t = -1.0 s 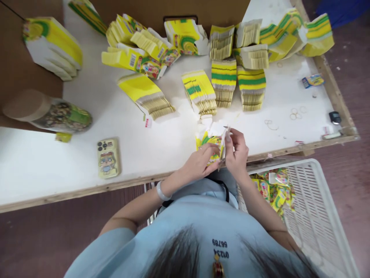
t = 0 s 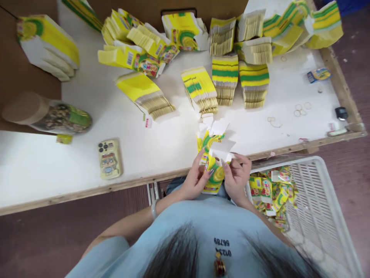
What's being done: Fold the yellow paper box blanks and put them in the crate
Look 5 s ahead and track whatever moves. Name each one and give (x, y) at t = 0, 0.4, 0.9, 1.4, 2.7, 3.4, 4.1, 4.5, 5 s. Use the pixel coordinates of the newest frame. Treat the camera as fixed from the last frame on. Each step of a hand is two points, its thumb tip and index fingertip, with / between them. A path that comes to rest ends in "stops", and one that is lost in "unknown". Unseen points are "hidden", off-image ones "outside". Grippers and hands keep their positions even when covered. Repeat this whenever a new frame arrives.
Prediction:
yellow paper box blank: (216, 171) (217, 184) (220, 185) (247, 184) hidden hidden hidden hidden hidden
yellow paper box blank: (212, 139) (212, 139) (212, 139) (212, 139) (213, 163) (209, 143) (214, 145) (218, 149) (219, 152)
left hand: (210, 172)/(206, 149) (213, 173)/(219, 165) (216, 173)/(222, 164) (212, 158)/(207, 147) (189, 120)/(187, 129) (202, 147)/(195, 128) (205, 152)/(202, 141) (215, 164)/(215, 157) (219, 167)/(222, 148)
right hand: (223, 163)/(230, 156) (227, 169)/(223, 168) (221, 183)/(220, 165) (256, 175)/(250, 170) (214, 155)/(220, 157) (211, 134)/(221, 131) (218, 138)/(221, 148) (223, 146)/(218, 139) (227, 148)/(220, 144)

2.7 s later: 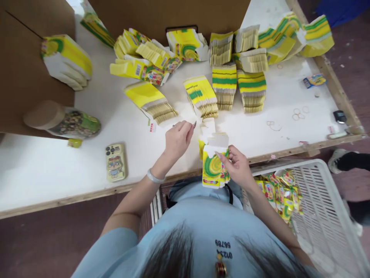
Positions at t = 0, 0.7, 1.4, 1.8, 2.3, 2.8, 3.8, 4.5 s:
yellow paper box blank: (214, 164) (211, 145) (215, 147) (219, 151) (220, 154) (213, 171) (216, 184) (219, 186)
left hand: (192, 124)/(190, 133) (204, 150)/(198, 132) (207, 154)/(204, 144) (217, 165)/(217, 159) (220, 168)/(223, 150) (210, 174)/(207, 153) (212, 174)/(216, 171) (210, 176)/(216, 162)
right hand: (215, 157)/(221, 159) (212, 138)/(222, 135) (219, 141)/(223, 151) (224, 148)/(219, 142) (228, 150)/(221, 147) (219, 166)/(222, 161) (216, 183)/(215, 171) (221, 183)/(215, 169)

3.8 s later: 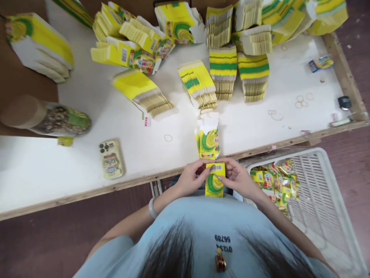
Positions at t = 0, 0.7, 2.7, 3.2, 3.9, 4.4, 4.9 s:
yellow paper box blank: (209, 140) (209, 140) (212, 137) (213, 167) (218, 180) (219, 181) hidden
left hand: (211, 169)/(215, 165) (210, 171)/(215, 156) unknown
right hand: (215, 178)/(214, 165) (221, 178)/(214, 164) (224, 133)/(220, 130) (216, 157)/(220, 154) (223, 179)/(219, 165) (225, 174)/(217, 164) (280, 158)/(293, 147)

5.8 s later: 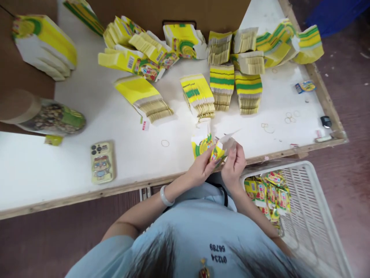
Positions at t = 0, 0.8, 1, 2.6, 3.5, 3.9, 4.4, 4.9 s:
yellow paper box blank: (219, 151) (210, 186) (209, 185) hidden hidden hidden hidden hidden
yellow paper box blank: (200, 146) (200, 146) (200, 146) (218, 135) (208, 182) (209, 183) (211, 188) (213, 186)
left hand: (218, 162)/(223, 145) (205, 174)/(212, 161) (207, 174)/(214, 164) (216, 131)/(216, 101) (205, 182)/(206, 158) (204, 175)/(208, 165) (209, 176)/(215, 165) (210, 175)/(211, 164)
right hand: (229, 148)/(225, 142) (216, 187)/(214, 173) (213, 186)/(211, 168) (219, 132)/(220, 124) (219, 173)/(213, 173) (216, 168)/(208, 172) (216, 188)/(214, 169) (213, 186)/(212, 169)

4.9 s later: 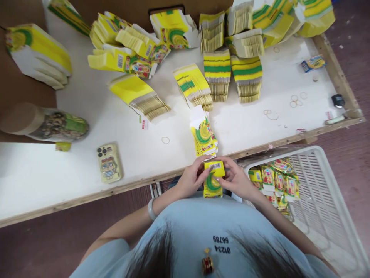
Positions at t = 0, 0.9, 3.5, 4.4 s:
yellow paper box blank: (203, 134) (202, 134) (212, 182) (279, 186)
left hand: (210, 168)/(211, 158) (202, 117)/(194, 105) (206, 172)/(214, 159) (206, 118)/(201, 114)
right hand: (214, 178)/(213, 162) (274, 156)/(281, 148) (216, 183)/(212, 169) (285, 166)/(289, 161)

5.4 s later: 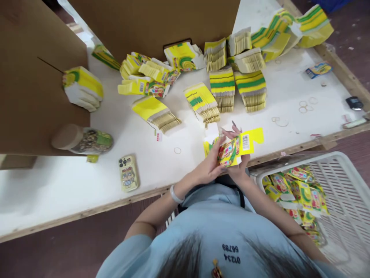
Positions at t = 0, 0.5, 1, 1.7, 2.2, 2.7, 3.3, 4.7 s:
yellow paper box blank: (232, 149) (221, 166) (220, 186) (221, 186) (294, 185) hidden hidden hidden
yellow paper box blank: hidden hidden (217, 146) (217, 146) (216, 148) (222, 140) (232, 146) (217, 170)
left hand: (225, 166)/(222, 134) (215, 163)/(214, 147) (212, 174)/(214, 159) (213, 178)/(220, 163) (217, 128)/(212, 124) (212, 125)/(212, 129) (231, 168)/(228, 130) (213, 167)/(207, 148)
right hand: (232, 148)/(222, 135) (230, 155)/(236, 146) unknown

